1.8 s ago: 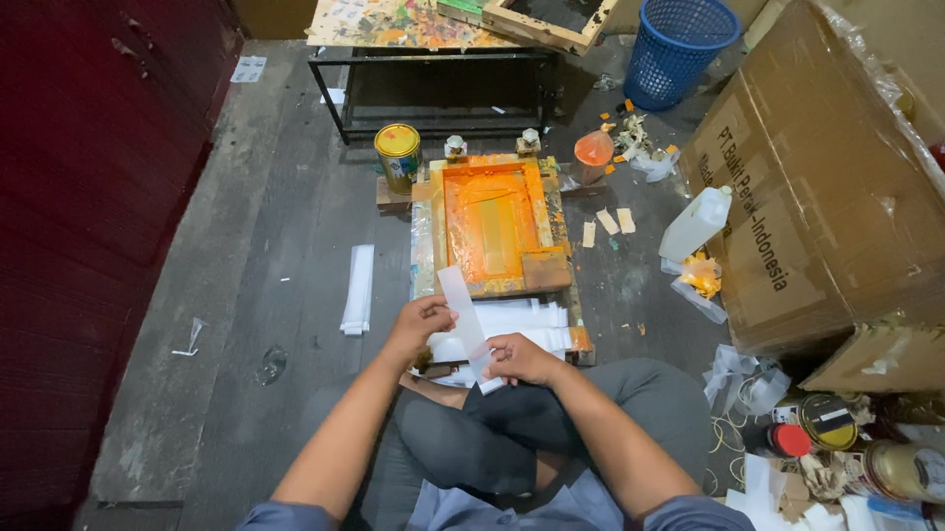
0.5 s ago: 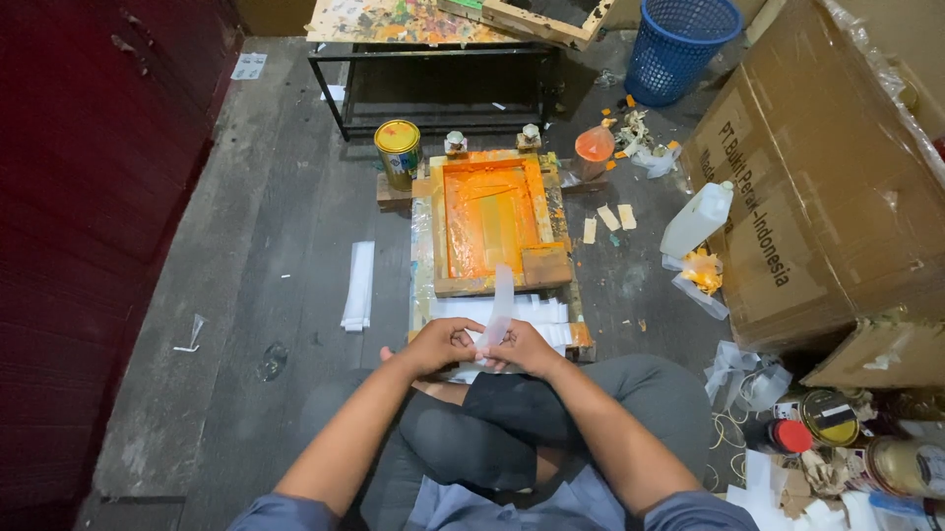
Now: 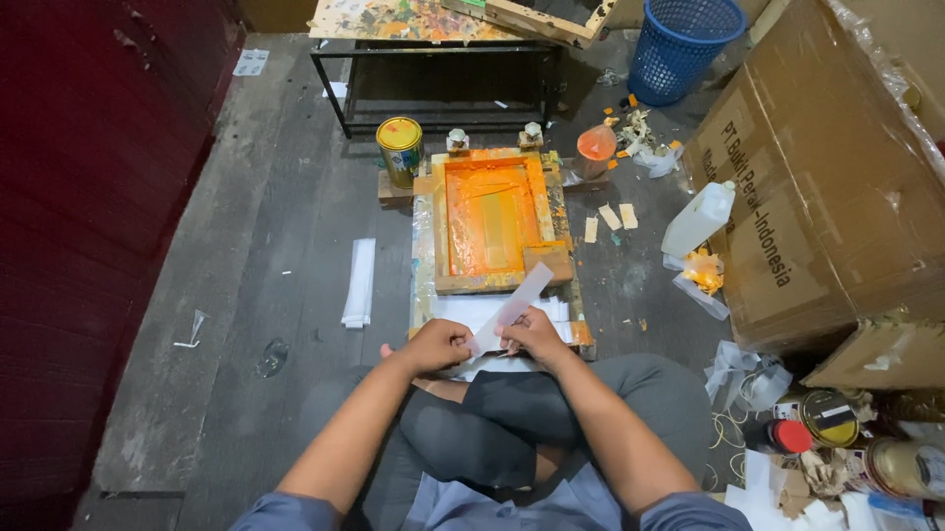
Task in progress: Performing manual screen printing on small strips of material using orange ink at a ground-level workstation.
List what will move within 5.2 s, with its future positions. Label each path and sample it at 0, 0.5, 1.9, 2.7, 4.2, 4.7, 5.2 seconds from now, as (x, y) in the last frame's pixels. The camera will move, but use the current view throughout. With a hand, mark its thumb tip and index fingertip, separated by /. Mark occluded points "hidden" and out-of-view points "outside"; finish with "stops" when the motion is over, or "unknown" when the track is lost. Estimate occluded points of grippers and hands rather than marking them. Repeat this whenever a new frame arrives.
translucent white strip: (508, 311) (504, 304) (488, 304) (478, 301) (434, 253) (392, 244) (424, 270)
wooden printing screen with orange ink: (493, 220) (493, 220) (493, 220) (493, 220) (495, 198) (498, 195) (500, 157)
wooden squeegee: (548, 263) (548, 263) (548, 263) (548, 263) (552, 236) (552, 229) (557, 164)
left hand: (464, 355)/(471, 354) (454, 323)/(459, 320) (429, 307)/(436, 296) (423, 323)/(429, 300) (411, 295)/(414, 284) (381, 291)/(382, 279) (409, 299)/(410, 290)
right hand: (496, 331)/(501, 325) (523, 304)/(525, 303) (543, 298)/(541, 290) (536, 314)/(540, 293) (531, 275)/(515, 224) (534, 259)/(528, 224) (537, 195)/(539, 161)

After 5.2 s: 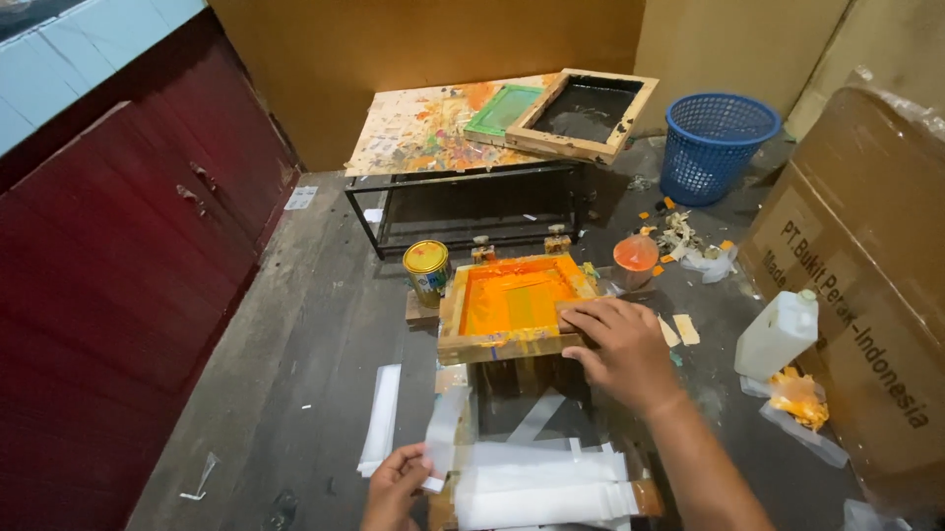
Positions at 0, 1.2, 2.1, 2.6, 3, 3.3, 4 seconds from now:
translucent white strip: (442, 432) (529, 386) (534, 437) hidden hidden hidden hidden
wooden printing screen with orange ink: (520, 305) (512, 299) (519, 344) (523, 351) stops
wooden squeegee: (586, 316) (575, 300) (585, 386) (583, 402) (588, 391) (586, 369) (528, 346)
left hand: (425, 467)/(428, 452) (531, 426)/(517, 410) (440, 425)/(429, 416) (458, 440)/(455, 413) (463, 443)/(455, 413) stops
right hand: (566, 351)/(564, 312) (552, 332)/(558, 296) (577, 426)/(559, 376) (576, 437)/(554, 392) (586, 407)/(564, 380) (591, 383)/(573, 374) (528, 355)/(509, 342)

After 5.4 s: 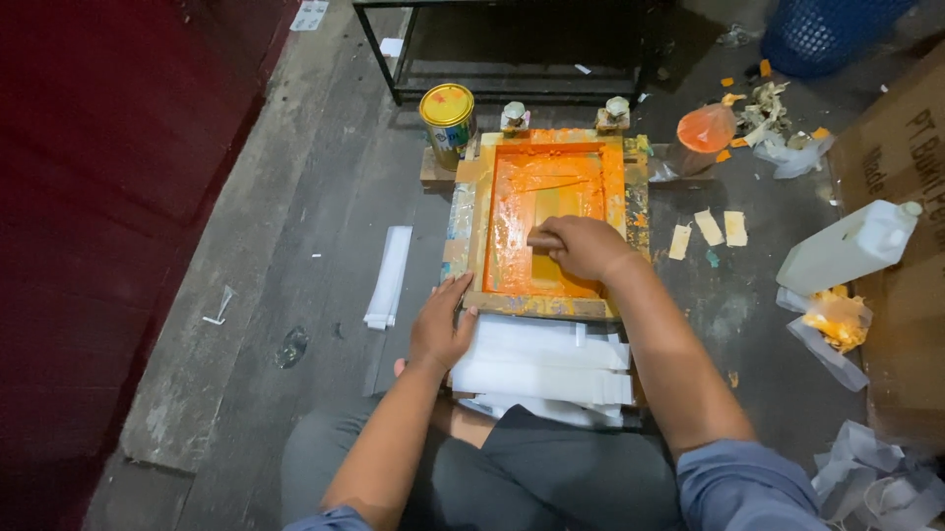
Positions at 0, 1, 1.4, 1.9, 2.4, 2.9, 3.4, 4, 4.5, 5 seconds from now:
wooden squeegee: (558, 240) (562, 229) (552, 283) (561, 206) (553, 251) (544, 233) (555, 227) (547, 256) (556, 225) (543, 284)
right hand: (556, 253)/(543, 236) (564, 236)/(546, 221) (566, 295)/(534, 278) (560, 229)/(544, 198) (558, 268)/(536, 248) (553, 241)/(528, 226) (558, 242)/(536, 223) (558, 269)/(524, 253) (557, 242)/(532, 217) (558, 290)/(528, 281)

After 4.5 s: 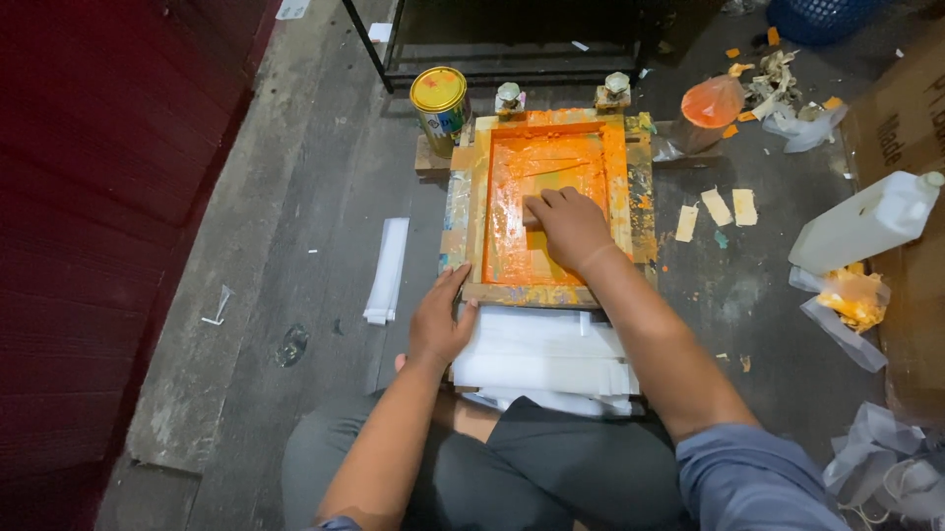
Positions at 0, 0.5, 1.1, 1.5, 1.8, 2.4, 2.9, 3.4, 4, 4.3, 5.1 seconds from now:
wooden printing screen with orange ink: (546, 209) (546, 209) (546, 209) (546, 209) (546, 209) (546, 209) (546, 209) (546, 209) (546, 209) (545, 208) (533, 192)
wooden squeegee: (554, 212) (543, 273) (551, 213) (549, 238) (541, 268) (553, 208) (543, 270) (620, 271) (625, 273) (626, 273) (626, 233)
right hand: (555, 230)/(529, 205) (558, 279)/(527, 271) (551, 229)/(528, 205) (558, 250)/(530, 234) (553, 278)/(526, 260) (554, 220)/(536, 203) (555, 277)/(531, 265) (628, 293)/(607, 249) (609, 306)/(595, 255) (599, 308)/(593, 253) (596, 271)/(602, 240)

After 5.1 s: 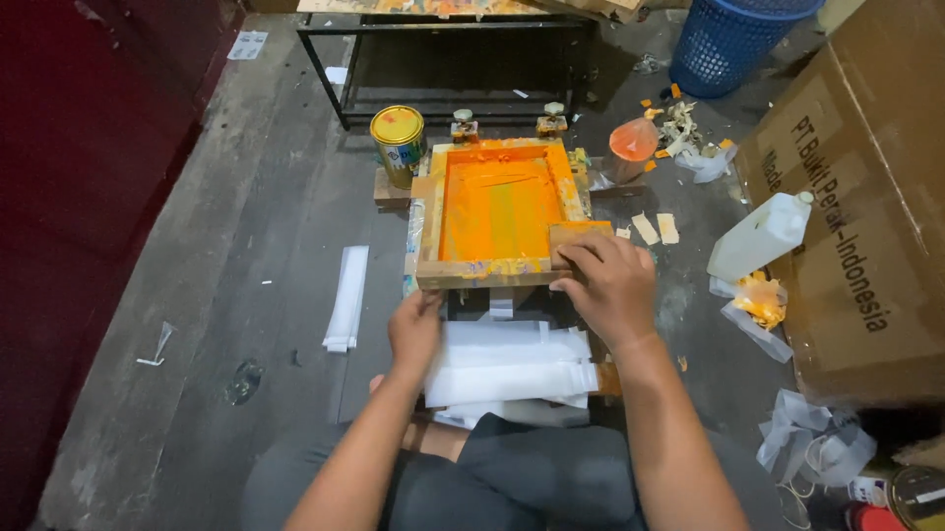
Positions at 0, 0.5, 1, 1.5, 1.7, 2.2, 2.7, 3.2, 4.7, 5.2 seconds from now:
translucent white strip: (501, 302) (501, 302) (501, 275) (517, 289) (516, 316) (520, 351) (485, 229) (523, 266) (529, 335) (537, 323)
wooden printing screen with orange ink: (498, 212) (499, 193) (499, 190) (501, 195) (506, 202) (508, 227) stops
wooden squeegee: (582, 243) (586, 210) (587, 206) (588, 213) (589, 224) (582, 272) (575, 278) (581, 282) stops
left hand: (434, 307)/(438, 289) (489, 325)/(504, 297) (492, 321)/(498, 312) (484, 325)/(493, 319) (473, 333)/(495, 332) (446, 309)/(447, 301) (440, 290)/(434, 283) (506, 335)/(494, 332) (520, 339)/(534, 374) (519, 367)/(516, 368)
right hand: (557, 280)/(560, 251) (554, 251)/(565, 220) (555, 248)/(564, 218) (556, 253)/(568, 222) (561, 266)/(568, 232) (557, 307)/(553, 276) (534, 321)/(530, 282) (500, 289)/(486, 284) (579, 244)/(551, 247) (610, 236)/(566, 234)

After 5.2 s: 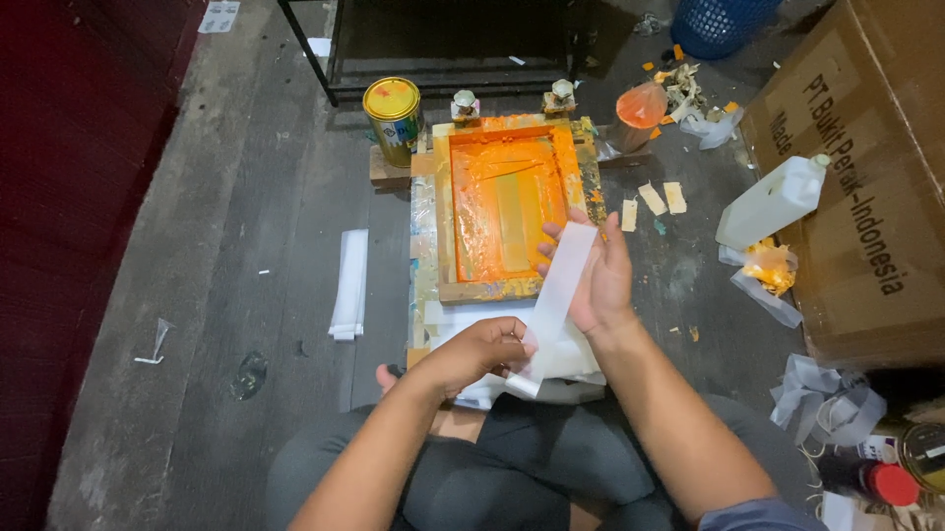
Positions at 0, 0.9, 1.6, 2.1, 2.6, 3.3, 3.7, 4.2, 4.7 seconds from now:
translucent white strip: (554, 307) (505, 246) (505, 250) (535, 291) (500, 292) (360, 242) (350, 269) (348, 269) (341, 271)
left hand: (532, 349)/(528, 351) (497, 305)/(490, 269) (500, 309)/(492, 268) (513, 343)/(517, 304) (454, 342)/(466, 326) (335, 287)/(346, 274) (333, 294)/(347, 290) (344, 306)/(346, 303) (341, 301)/(334, 289)
right hand: (620, 212)/(572, 211) (515, 272)/(512, 247) (522, 269)/(520, 239) (570, 232)/(570, 209) (550, 239)/(550, 227) (377, 196)/(372, 181) (358, 228)/(354, 224) (359, 253)/(354, 231) (376, 284)/(364, 264)

